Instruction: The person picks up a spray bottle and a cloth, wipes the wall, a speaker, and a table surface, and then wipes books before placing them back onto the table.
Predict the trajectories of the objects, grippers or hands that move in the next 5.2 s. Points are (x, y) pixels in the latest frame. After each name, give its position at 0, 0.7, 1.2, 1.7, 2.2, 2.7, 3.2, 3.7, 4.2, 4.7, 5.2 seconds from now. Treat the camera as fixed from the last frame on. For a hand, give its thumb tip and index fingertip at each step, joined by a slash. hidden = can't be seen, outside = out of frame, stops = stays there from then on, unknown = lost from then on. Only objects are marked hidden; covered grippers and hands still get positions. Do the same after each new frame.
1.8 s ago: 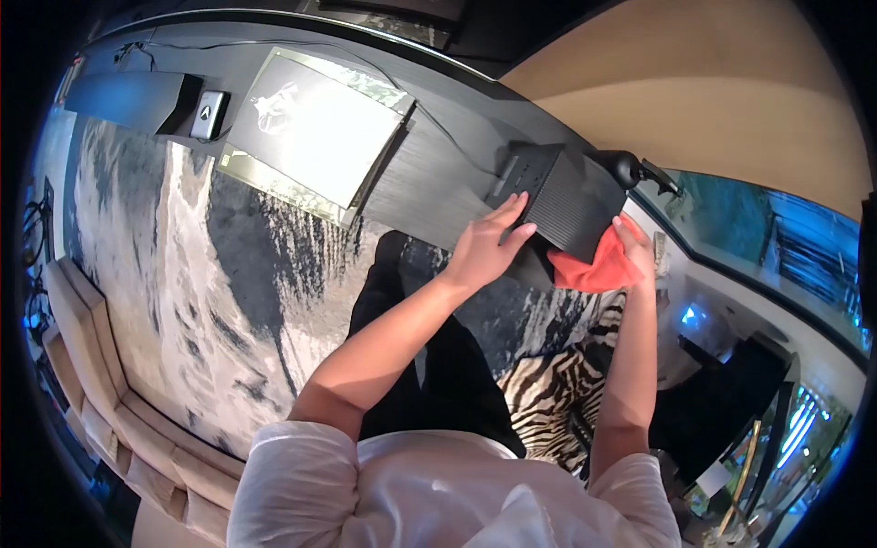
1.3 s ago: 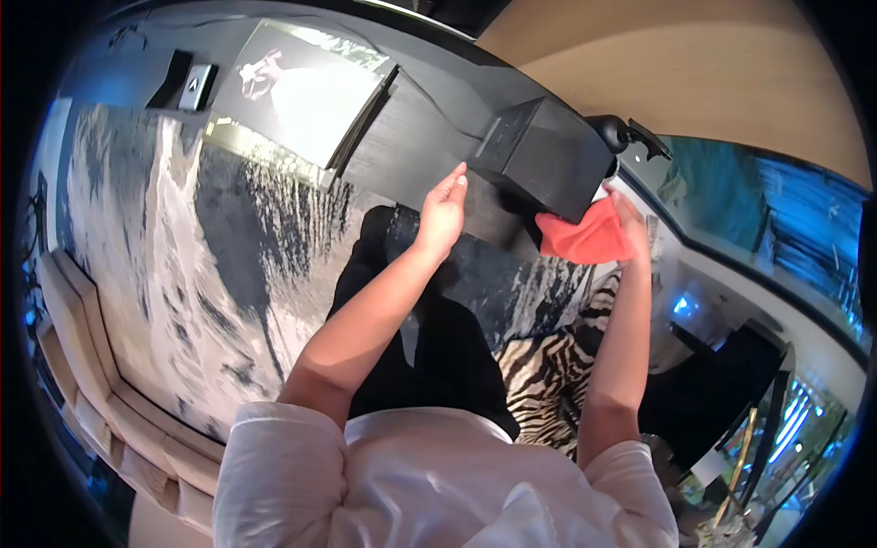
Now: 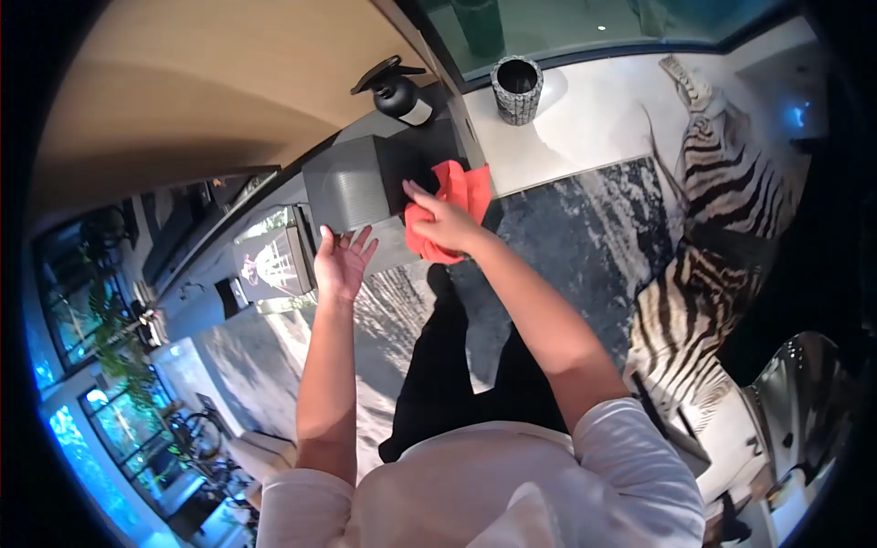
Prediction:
black box speaker: (354, 182) (377, 222) (388, 191) (394, 156) (408, 135) (412, 132) (403, 141) (407, 129) (381, 139) (377, 157) (377, 157)
red cleaning cloth: (452, 205) (429, 186) (428, 198) (445, 179) (441, 191) (436, 200) (386, 265) (414, 251) (424, 245) (423, 277) (413, 405)
left hand: (321, 227)/(347, 219) (322, 252)/(350, 235) (320, 216)/(331, 211) (327, 211)/(333, 213) (331, 200)/(322, 203) (319, 205)/(313, 210) (302, 185)/(292, 176) (303, 189)/(293, 184) (307, 191)/(291, 185) (347, 276)/(334, 260) (379, 416)/(403, 378)
right hand: (416, 224)/(406, 182) (411, 226)/(394, 168) (413, 177)/(398, 125) (415, 150)/(401, 112) (408, 153)/(400, 121) (405, 168)/(400, 129) (368, 243)/(381, 210) (383, 225)/(415, 181) (396, 216)/(404, 186) (378, 244)/(403, 198) (387, 378)/(397, 377)

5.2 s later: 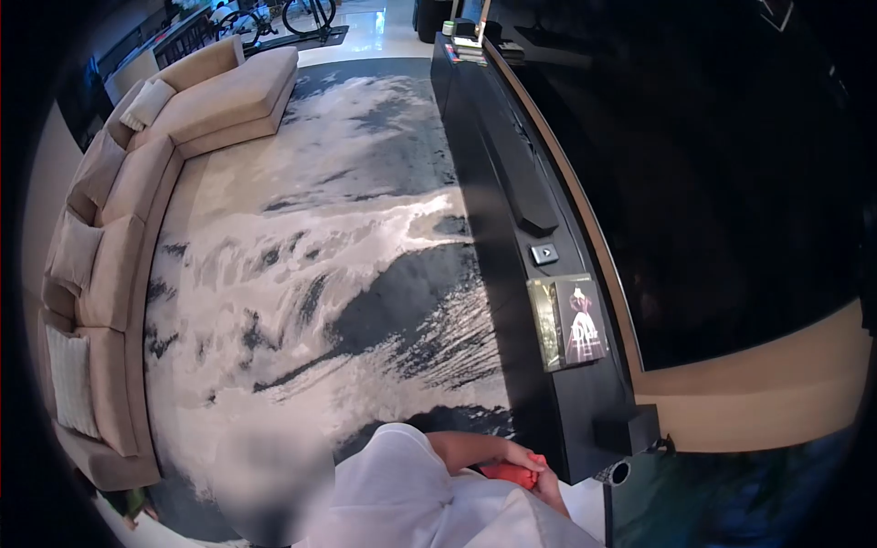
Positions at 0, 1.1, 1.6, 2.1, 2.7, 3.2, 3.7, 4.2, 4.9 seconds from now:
red cleaning cloth: (513, 471) (386, 400) (463, 425) (537, 441) (427, 433) (446, 442) (509, 399) (566, 377) (546, 371)
stack of books with Dior cover: (569, 322) (569, 322) (569, 322) (569, 322) (569, 322) (569, 322) (569, 322) (569, 322) (551, 327)
left hand: (543, 469)/(542, 468) (400, 389)/(393, 392) (483, 411)/(486, 398) (549, 427)/(548, 418) (431, 420)/(430, 406) (449, 427)/(447, 412) (511, 381)/(515, 373) (550, 288)/(531, 293) (534, 293)/(511, 282)
right hand: (541, 457)/(527, 455) (581, 462)/(602, 474) (641, 430)/(655, 452) (638, 417)/(665, 424) (633, 439)/(653, 407) (642, 440)/(658, 406) (616, 423)/(644, 391) (576, 371)/(575, 369) (552, 360)/(556, 378)

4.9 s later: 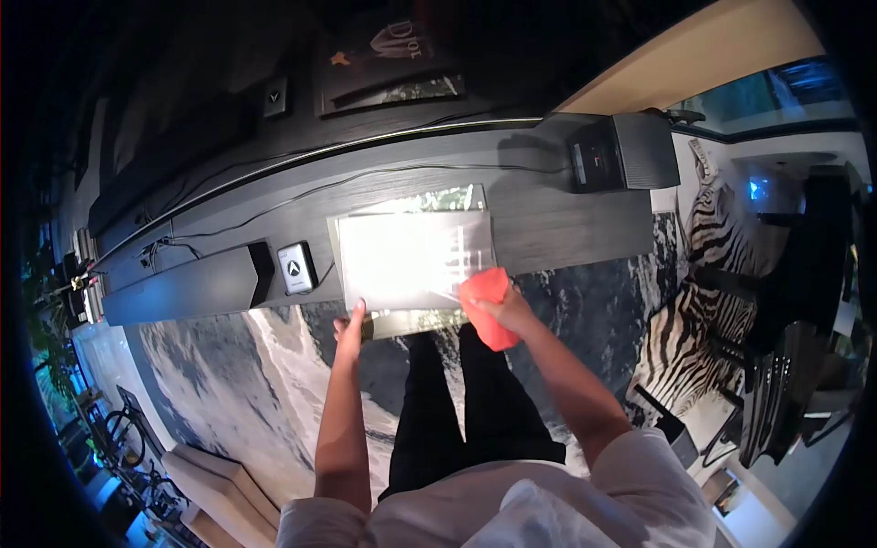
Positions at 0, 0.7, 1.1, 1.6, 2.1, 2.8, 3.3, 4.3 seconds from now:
red cleaning cloth: (488, 304) (409, 347) (414, 351) (512, 189) (486, 176) (318, 163) (429, 141) (510, 200)
stack of books with Dior cover: (414, 260) (422, 266) (416, 268) (415, 293) (414, 294) (410, 295) (399, 290) (414, 293)
left hand: (359, 305)/(343, 315) (356, 312)/(361, 311) (360, 312)/(370, 311) (365, 338)/(365, 328) (365, 337)/(363, 326) (368, 339)/(364, 328) (367, 339)/(366, 330) (347, 315)/(353, 310)
right hand: (474, 302)/(499, 271) (419, 439)/(395, 414) (435, 356)/(426, 322) (500, 121)/(518, 108) (464, 133)/(472, 133) (287, 189)/(275, 186) (385, 147)/(388, 141) (502, 211)/(508, 189)

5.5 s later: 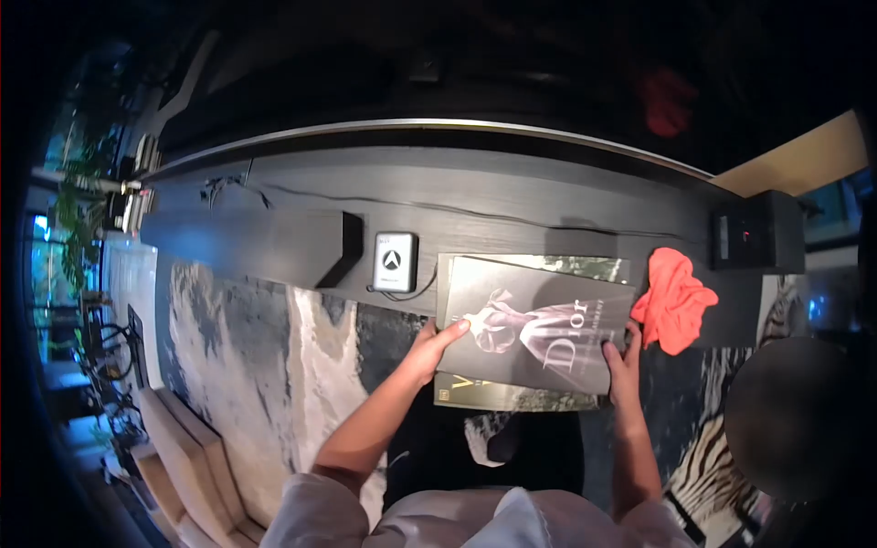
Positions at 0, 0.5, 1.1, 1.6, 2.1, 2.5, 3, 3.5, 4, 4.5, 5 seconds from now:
red cleaning cloth: (671, 300) (671, 300) (671, 300) (671, 300) (663, 299) (656, 309) (569, 315) (571, 182) (646, 217) (589, 332) (665, 235)
stack of books with Dior cover: (532, 330) (525, 356) (449, 360) (458, 352) stops
black speaker cable: (473, 212) (473, 212) (473, 212) (473, 212) (473, 212) (473, 212) (520, 200) (519, 149) (533, 139) (532, 134) (525, 130)
left hand: (463, 321)/(456, 311) (461, 392)/(440, 349) (411, 354)/(405, 349) (431, 343)/(424, 338) (437, 518)/(439, 515) outside (512, 225)/(512, 213) (529, 193)/(531, 185) (540, 203)/(546, 197) stops
right hand: (604, 344)/(624, 322) (583, 389)/(615, 342) (482, 370)/(487, 353) (493, 361)/(499, 335) (678, 293)/(695, 273) (660, 313)/(669, 291) (540, 335)/(525, 318) (502, 178)/(520, 151) (638, 207)/(644, 193) (603, 328)/(597, 317) (659, 223)/(668, 211)

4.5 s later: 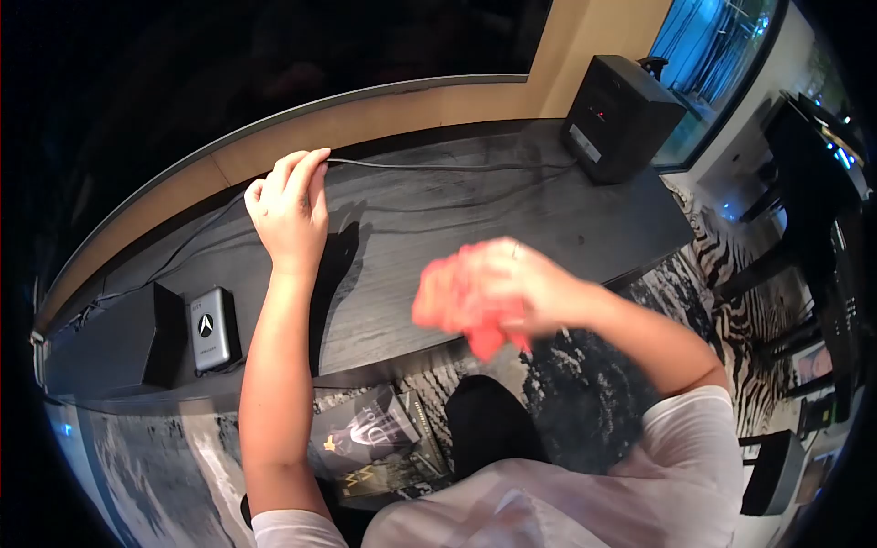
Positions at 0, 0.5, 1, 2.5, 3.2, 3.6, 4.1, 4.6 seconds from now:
red cleaning cloth: (466, 297) (497, 145) (618, 308) (467, 253) (453, 242) (448, 290) (507, 249) (507, 249)
black speaker cable: (340, 162) (343, 169) (316, 190) stops
left hand: (321, 167)/(323, 152) (329, 177)/(329, 167) (405, 259)/(419, 222) unknown
right hand: (492, 296)/(474, 283) (501, 164)/(505, 148) (656, 336)/(635, 309) (487, 277)/(465, 243) (459, 262)/(468, 202) (478, 326)/(478, 282) (637, 127)/(705, 118) (617, 122)/(691, 106)

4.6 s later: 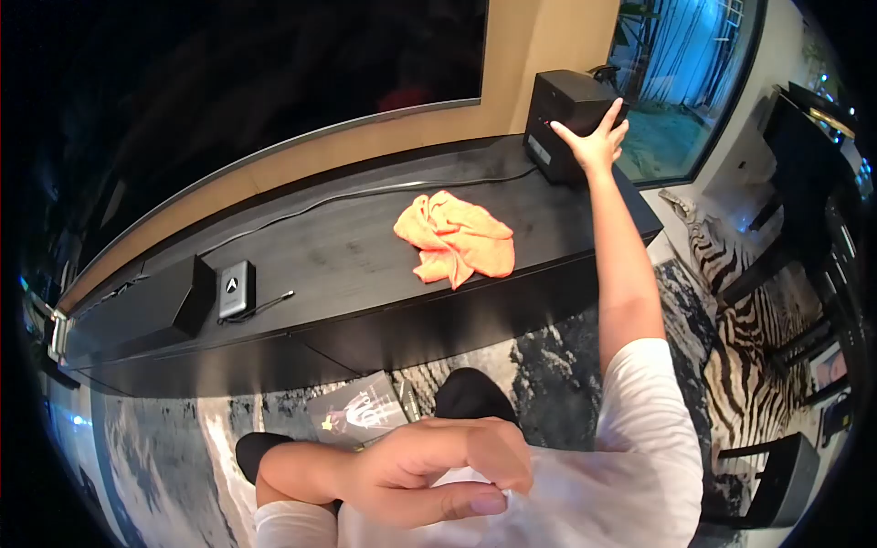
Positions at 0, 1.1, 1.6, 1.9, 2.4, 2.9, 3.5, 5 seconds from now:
red cleaning cloth: (455, 237) (455, 237) (455, 237) (455, 237) (455, 237) (455, 237) (455, 237) (630, 197)
left hand: (490, 488)/(514, 501) (592, 309)/(590, 291) (574, 166)/(522, 144) (545, 134)/(511, 130) (532, 112)/(542, 117) (568, 82)/(553, 67) (603, 112)/(598, 105) (542, 141)/(541, 150)
right hand: (554, 125)/(623, 100) (560, 121)/(631, 121) (623, 130)/(604, 126) (615, 139)/(603, 145) (606, 140)/(603, 150) (605, 142)/(606, 153) (604, 142)/(613, 147) (631, 193)/(631, 186)

